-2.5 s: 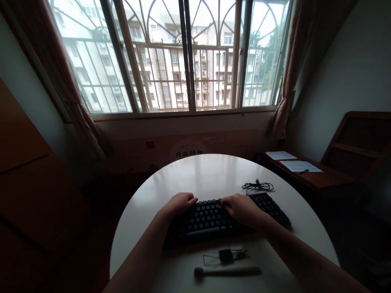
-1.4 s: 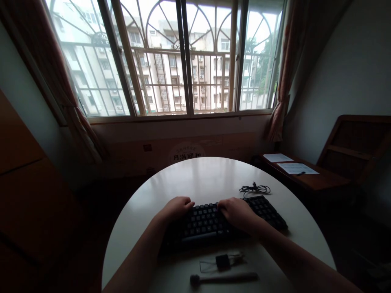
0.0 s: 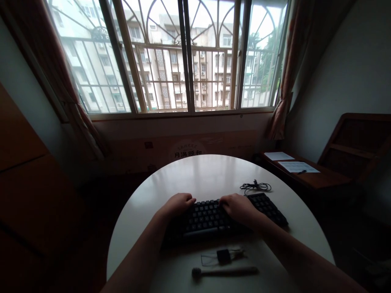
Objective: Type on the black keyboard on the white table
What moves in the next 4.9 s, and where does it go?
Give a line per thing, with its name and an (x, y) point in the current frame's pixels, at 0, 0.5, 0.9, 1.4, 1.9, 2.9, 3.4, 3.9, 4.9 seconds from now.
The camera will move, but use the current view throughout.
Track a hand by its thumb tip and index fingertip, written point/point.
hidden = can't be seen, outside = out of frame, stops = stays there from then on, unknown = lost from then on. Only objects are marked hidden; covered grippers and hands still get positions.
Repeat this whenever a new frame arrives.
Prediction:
purple cleaning gel: (228, 202) (237, 203) (244, 204) hidden hidden hidden hidden hidden hidden
right hand: (223, 205)/(220, 206) (224, 206)/(221, 208) (240, 187)/(236, 188) (229, 206)/(225, 207) stops

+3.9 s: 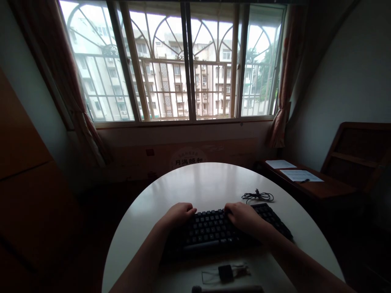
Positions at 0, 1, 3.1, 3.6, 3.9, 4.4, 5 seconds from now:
right hand: (229, 214)/(227, 214) (229, 216)/(228, 216) (231, 217)/(228, 217) (231, 216)/(226, 217) (232, 215)/(227, 217) (243, 198)/(237, 197) (235, 219)/(231, 221)

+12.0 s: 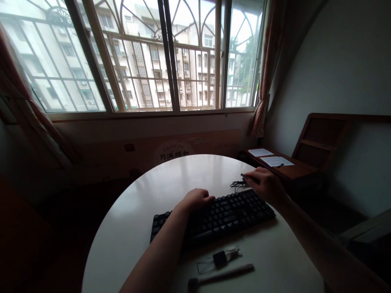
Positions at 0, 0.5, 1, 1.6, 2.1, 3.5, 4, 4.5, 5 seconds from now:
purple cleaning gel: (257, 185) (237, 195) (236, 194) (236, 194) (237, 195) (240, 197) (239, 196) stops
right hand: (248, 178)/(245, 175) (236, 202)/(231, 201) (236, 202)/(230, 199) (237, 204)/(230, 201) (237, 205)/(231, 202) (240, 200)/(237, 199) stops

